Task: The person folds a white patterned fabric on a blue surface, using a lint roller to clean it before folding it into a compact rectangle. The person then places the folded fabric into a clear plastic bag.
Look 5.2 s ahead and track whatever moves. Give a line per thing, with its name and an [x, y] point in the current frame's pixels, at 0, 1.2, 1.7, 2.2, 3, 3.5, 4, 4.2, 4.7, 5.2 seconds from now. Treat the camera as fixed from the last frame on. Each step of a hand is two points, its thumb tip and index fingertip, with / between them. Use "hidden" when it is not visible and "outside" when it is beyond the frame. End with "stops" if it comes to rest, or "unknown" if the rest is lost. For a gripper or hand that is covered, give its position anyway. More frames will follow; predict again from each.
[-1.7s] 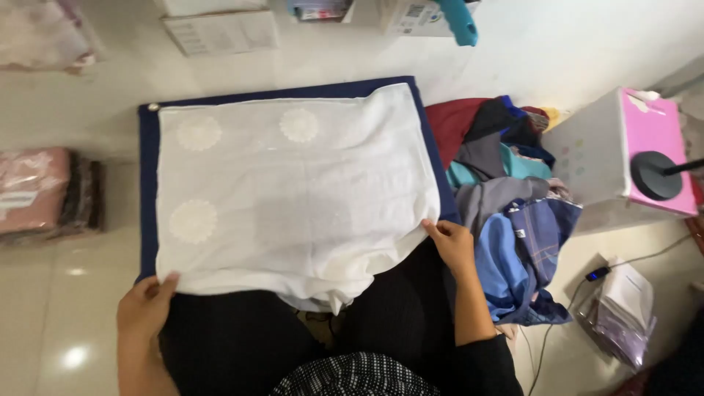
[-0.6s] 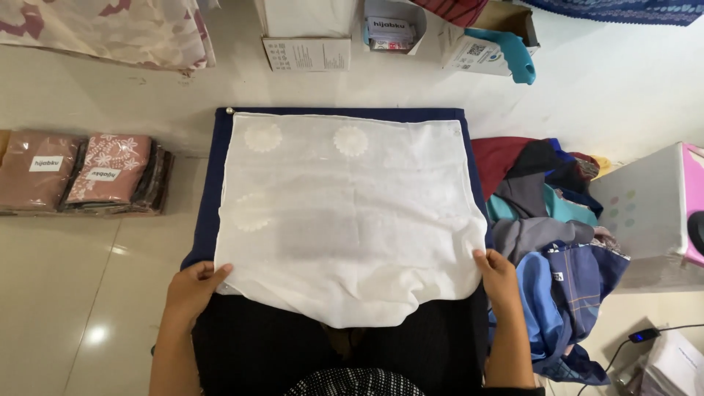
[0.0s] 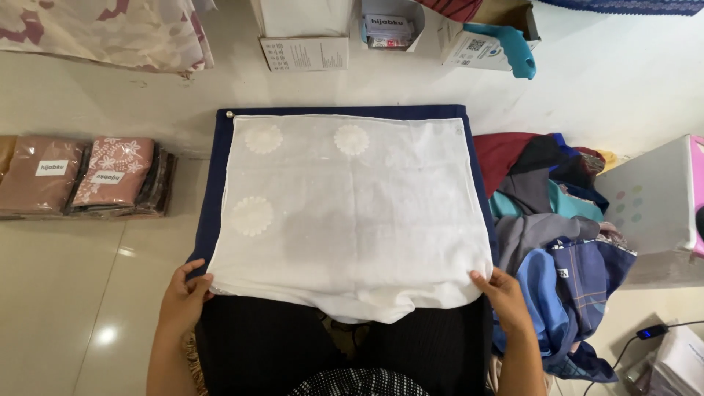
white patterned fabric: [350, 213] [351, 223] [355, 216] [352, 170] [354, 179] [352, 182] [335, 207] [334, 208] [337, 190] [344, 187]
left hand: [210, 278]/[204, 264] [225, 266]/[223, 263] [203, 240]/[197, 219] [220, 97]/[217, 84] [247, 144]/[238, 120] [294, 260]/[284, 266] [211, 254]/[219, 257] [229, 261]/[207, 254] [366, 251]/[361, 245] [375, 252]/[370, 243]
right hand: [474, 275]/[472, 273] [486, 261]/[484, 276] [508, 232]/[507, 229] [485, 90]/[489, 101] [476, 138]/[487, 132] [387, 269]/[397, 261] [433, 245]/[444, 240] [376, 303]/[375, 273] [374, 273]/[381, 266] [365, 280]/[362, 278]

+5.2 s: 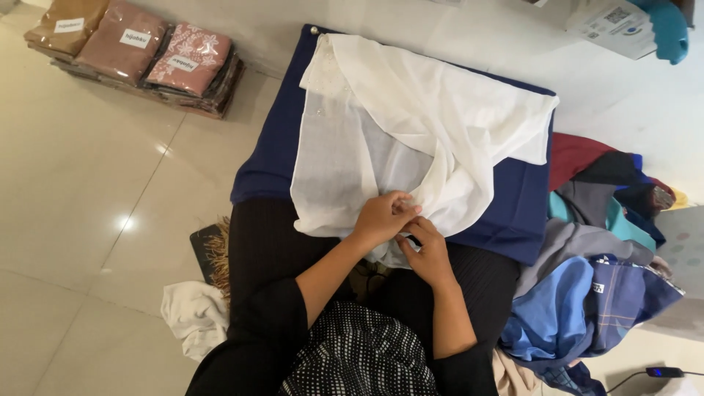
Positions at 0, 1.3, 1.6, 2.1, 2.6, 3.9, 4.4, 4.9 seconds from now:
white patterned fabric: [405, 137] [406, 164] [392, 161] [390, 153] [393, 153] [384, 162] [389, 169] [375, 170]
left hand: [416, 212]/[412, 202] [299, 219]/[296, 214] [286, 199]/[286, 193] [270, 219]/[269, 218] [273, 196]/[265, 192] [321, 108]/[322, 95] [322, 148]/[324, 122] [322, 148]/[322, 123]
right hand: [398, 236]/[396, 233] [503, 258]/[495, 252] [452, 237]/[448, 229] [449, 236]/[447, 228] [449, 235]/[448, 229] [453, 235]/[445, 233] [471, 228]/[466, 231] [444, 224]/[443, 222]

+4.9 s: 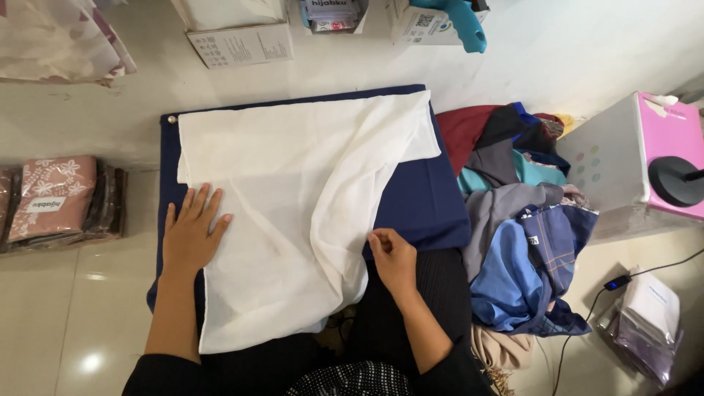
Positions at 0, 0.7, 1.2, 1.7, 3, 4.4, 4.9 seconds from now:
white patterned fabric: [288, 216] [321, 210] [303, 212] [302, 210] [291, 205] [304, 210] [317, 216]
right hand: [372, 238]/[371, 237] [486, 243]/[484, 246] [433, 244]/[427, 240] [425, 235]/[422, 239] [381, 238]/[389, 251] [473, 226]/[457, 230] [492, 227]/[485, 228]

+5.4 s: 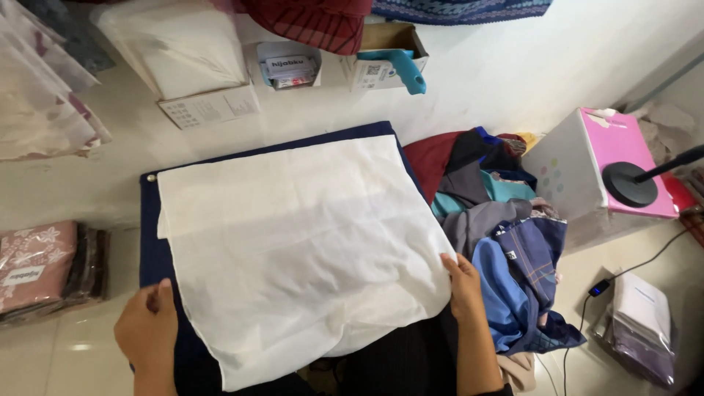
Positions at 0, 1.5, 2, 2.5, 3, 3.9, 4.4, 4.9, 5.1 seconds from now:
white patterned fabric: [303, 253] [293, 253] [292, 250] [289, 253] [299, 249] [286, 244] stops
teal lint roller: [399, 62] [399, 62] [399, 62] [399, 62] [399, 62] [393, 35] [212, 269] [370, 221] [419, 212]
left hand: [165, 286]/[157, 294] [152, 360]/[147, 368] [239, 245]/[225, 225] [233, 217]/[220, 199] [206, 213]/[189, 196] [191, 263]/[174, 241] [185, 260]/[184, 236] [194, 258]/[188, 236] [192, 259]/[181, 236]
right hand: [445, 259]/[440, 257] [432, 270]/[438, 274] [307, 244]/[304, 216] [317, 203]/[319, 176] [378, 155]/[384, 140] [407, 63]/[410, 40] [248, 255]/[209, 264] [408, 213]/[377, 215] [467, 210]/[426, 205]

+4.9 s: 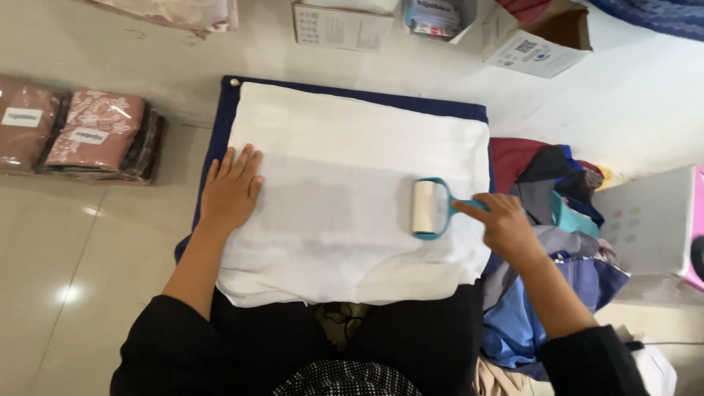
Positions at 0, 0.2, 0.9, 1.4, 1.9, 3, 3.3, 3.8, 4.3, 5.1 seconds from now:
white patterned fabric: [354, 198] [354, 198] [354, 198] [354, 198] [354, 198] [351, 190] [365, 196] [359, 201] [366, 200] [369, 177]
teal lint roller: [443, 208] [496, 217] [407, 140] [506, 156] [599, 65] [560, 44] stops
left hand: [260, 179]/[259, 155] [260, 179]/[255, 153] [297, 144]/[288, 120] [300, 145]/[291, 123] [294, 134]/[284, 112] [224, 243]/[202, 260] [223, 238]/[216, 255] [220, 264]/[218, 274] [187, 234]/[196, 233] [228, 62]/[224, 67]
right hand: [487, 214]/[455, 205] [551, 234]/[509, 213] [432, 140]/[413, 132] [541, 158]/[517, 148] [620, 102]/[629, 68] [472, 248]/[476, 270] [484, 258]/[475, 254] [465, 288]/[465, 285] [518, 262]/[519, 253] [513, 97]/[516, 104]

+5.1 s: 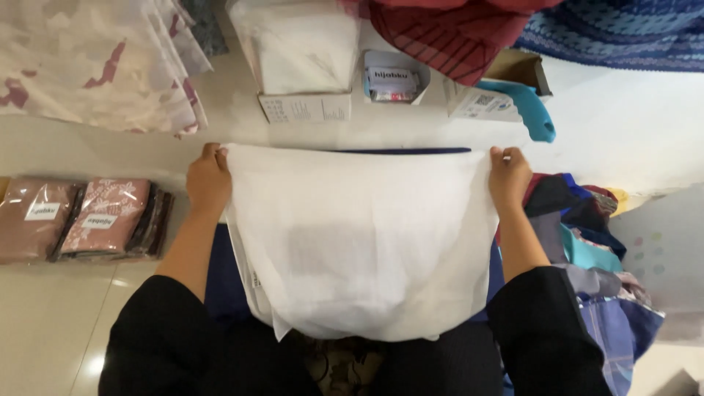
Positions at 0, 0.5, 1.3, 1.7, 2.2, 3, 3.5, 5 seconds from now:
left hand: [221, 149]/[219, 152] [244, 151]/[237, 158] [252, 286]/[240, 293] [192, 293]/[188, 295] [208, 314]/[204, 312] [211, 325]/[209, 327] [213, 322]/[203, 321] [192, 318]/[190, 308]
right hand: [495, 149]/[500, 155] [475, 154]/[482, 165] [486, 278]/[490, 280] [478, 265]/[483, 268] [479, 262]/[485, 262] [477, 263]/[483, 263] [425, 313]/[458, 278] [501, 346]/[509, 329]

